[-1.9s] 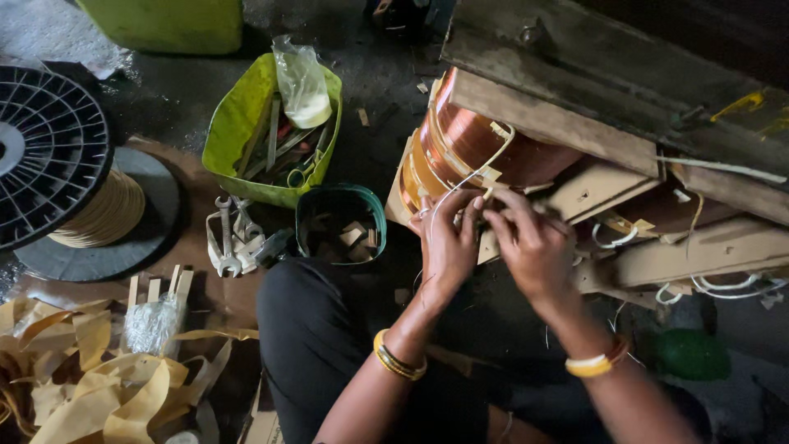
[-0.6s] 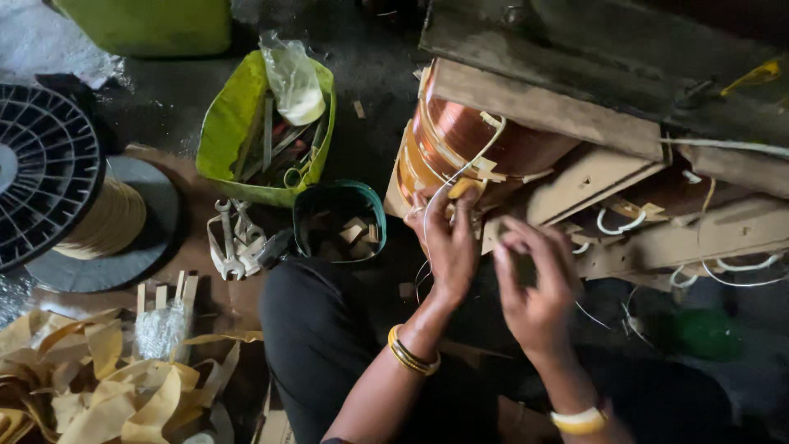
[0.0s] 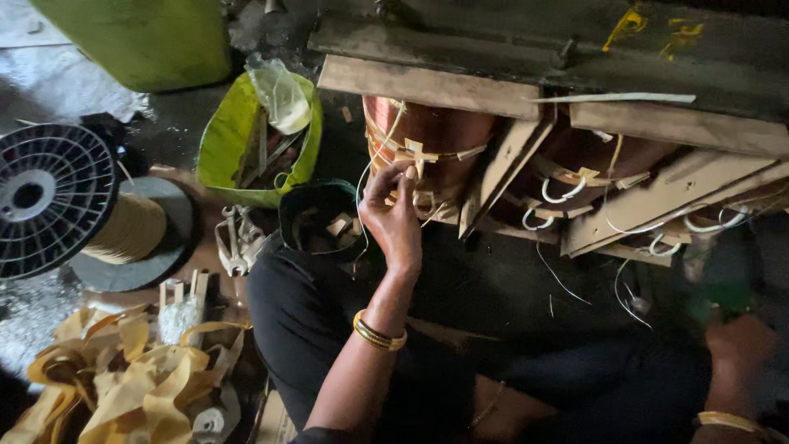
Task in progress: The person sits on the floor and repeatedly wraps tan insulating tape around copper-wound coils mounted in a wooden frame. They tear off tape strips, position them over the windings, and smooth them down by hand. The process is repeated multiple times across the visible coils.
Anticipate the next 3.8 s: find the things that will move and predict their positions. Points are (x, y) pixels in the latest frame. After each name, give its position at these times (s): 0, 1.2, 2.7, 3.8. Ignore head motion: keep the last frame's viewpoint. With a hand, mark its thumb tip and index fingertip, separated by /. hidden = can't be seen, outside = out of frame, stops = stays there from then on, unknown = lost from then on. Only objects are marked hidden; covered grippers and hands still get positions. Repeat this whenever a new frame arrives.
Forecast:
short tan insulating tape strip: (417, 166) (454, 185) (486, 178) (474, 180)
left hand: (413, 170)/(408, 165) (455, 199)/(450, 188) (475, 183)/(472, 181) (462, 181)/(462, 189)
right hand: (708, 296)/(737, 322) (732, 311)/(769, 302) (503, 208)/(479, 190) (490, 203)/(469, 188)

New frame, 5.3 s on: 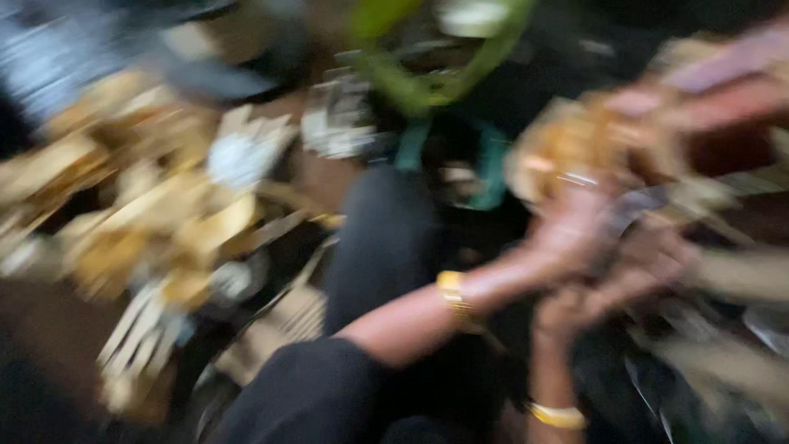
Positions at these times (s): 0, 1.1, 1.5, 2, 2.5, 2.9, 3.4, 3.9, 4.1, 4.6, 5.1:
long tan insulating tape strip: (302, 207) (286, 192) (418, 210) (435, 338) (446, 305) (447, 306) (473, 316) (511, 329) (545, 366) outside outside
left hand: (632, 205)/(639, 187) (275, 168)/(277, 162) (347, 212)/(340, 208) (389, 319)/(399, 301) (366, 287)/(368, 280) (367, 287)/(378, 271) (393, 273)/(392, 269) (415, 282)/(415, 223) (494, 337)/(498, 306) (564, 391)/(574, 399) (557, 416)/(560, 427)
right hand: (581, 263)/(653, 260) (574, 323)/(583, 303) (478, 303)/(527, 255) (533, 323)/(501, 261) (504, 296)/(512, 276) (512, 304)/(513, 298) (524, 311)/(522, 305) (545, 340)/(544, 331) (563, 370)/(562, 361) outside outside

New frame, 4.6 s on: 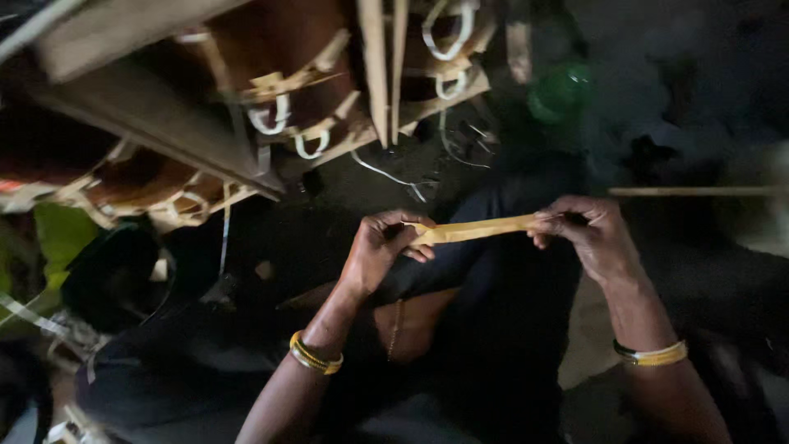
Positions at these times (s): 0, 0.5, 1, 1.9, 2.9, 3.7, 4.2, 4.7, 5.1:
long tan insulating tape strip: (481, 228) (520, 247) (545, 249) (343, 252) (375, 270) (393, 216) (375, 152) (340, 142) (337, 137)
left hand: (418, 234)/(430, 227) (454, 241)/(468, 240) (499, 245)/(504, 238) (301, 303)/(323, 275) (350, 204)/(357, 190) (351, 175)/(319, 138) (318, 105)/(305, 82) (287, 109)/(267, 77) (297, 97)/(280, 72)
right hand: (543, 221)/(538, 219) (582, 248)/(575, 246) (597, 247)/(591, 245) (549, 115)/(565, 73) (401, 208)/(384, 211) (368, 164)/(363, 158) (370, 111)/(357, 91) (344, 102)/(331, 91) (333, 96)/(318, 85)

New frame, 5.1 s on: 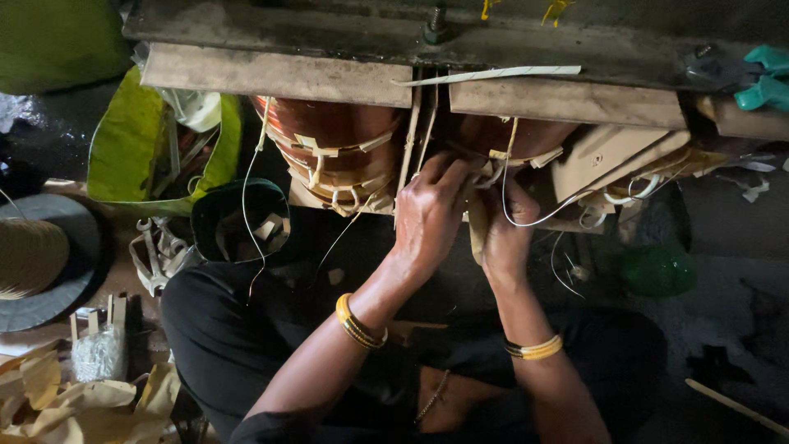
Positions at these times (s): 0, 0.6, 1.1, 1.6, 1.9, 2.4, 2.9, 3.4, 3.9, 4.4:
long tan insulating tape strip: (476, 220) (479, 203) (479, 215) (463, 239) (467, 242) (464, 246) (484, 216) (503, 210) (499, 202) (494, 181)
left hand: (472, 180)/(473, 159) (462, 194)/(470, 172) (461, 216)/(472, 197) (453, 221)/(470, 193) (460, 205)/(480, 180) (465, 205)/(475, 181) (465, 215)/(479, 177) (471, 188)/(467, 171) (475, 192)/(475, 167) (475, 190)/(486, 165)
right hand: (485, 188)/(479, 175) (479, 200)/(486, 187) (483, 208)/(488, 198) (486, 199)/(482, 192) (483, 201)/(487, 186) (470, 219)/(472, 208) (478, 216)/(470, 221) (518, 186)/(518, 171) (510, 188)/(508, 170) (510, 223)/(513, 186)

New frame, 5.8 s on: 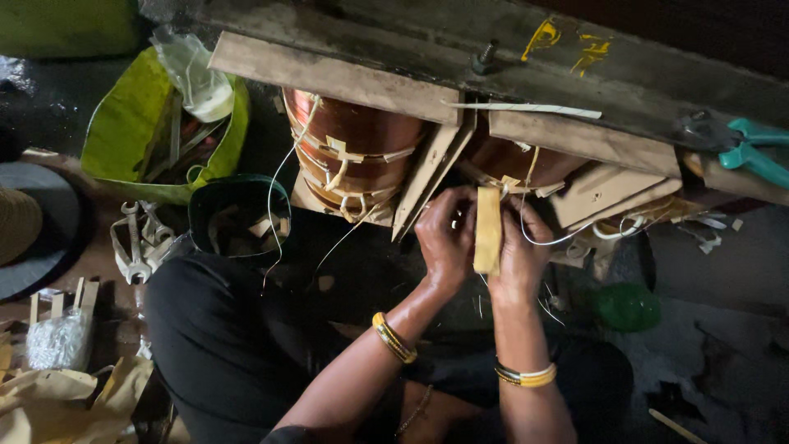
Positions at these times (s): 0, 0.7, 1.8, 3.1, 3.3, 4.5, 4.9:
long tan insulating tape strip: (488, 228) (481, 167) (509, 208) (490, 212) (497, 219) (479, 182) (477, 186)
left hand: (474, 204)/(470, 193) (483, 206)/(484, 194) (475, 220)/(473, 201) (485, 201)/(488, 184) (481, 206)/(487, 185) (486, 192)/(483, 195) (478, 206)/(477, 200)
right hand: (498, 209)/(502, 192) (502, 248)/(512, 196) (531, 205)/(505, 216) (493, 208)/(486, 194) (483, 227)/(489, 205) (513, 215)/(496, 202) (503, 209)/(490, 196)

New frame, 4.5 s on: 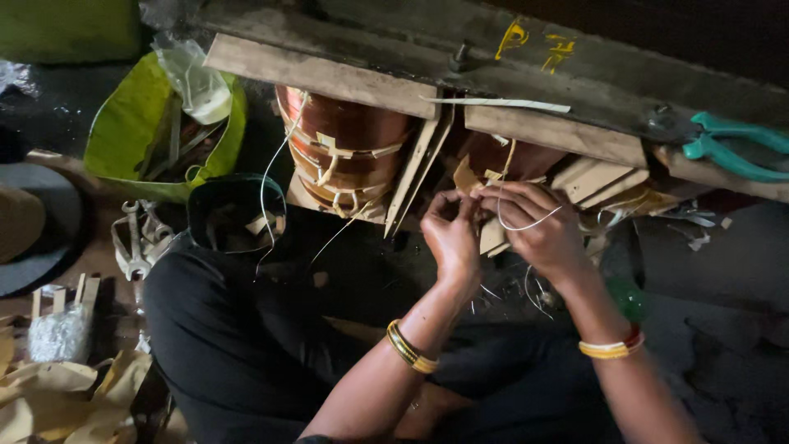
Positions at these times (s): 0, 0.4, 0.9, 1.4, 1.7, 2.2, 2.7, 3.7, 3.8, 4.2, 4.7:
long tan insulating tape strip: (467, 179) (466, 183) (475, 205) (468, 203) (469, 190) (470, 192) (465, 201) (448, 210) (453, 210) (466, 207) (476, 201)
left hand: (474, 189)/(472, 192) (468, 203)/(467, 198) (481, 220)/(465, 219) (454, 201)/(468, 202) (472, 194)/(473, 193) (469, 197)/(469, 186) (463, 211)/(459, 195) (445, 218)/(448, 218) (448, 217)/(452, 218) (458, 214)/(458, 226) (448, 209)/(461, 208)
right hand: (500, 210)/(483, 198) (491, 205)/(477, 193) (486, 198)/(478, 187) (497, 201)/(482, 190) (483, 196)/(495, 188) (478, 207)/(474, 181) (475, 208)/(468, 204) (599, 309)/(610, 293) (600, 308)/(605, 299) (542, 269)/(554, 260) (467, 214)/(461, 204)

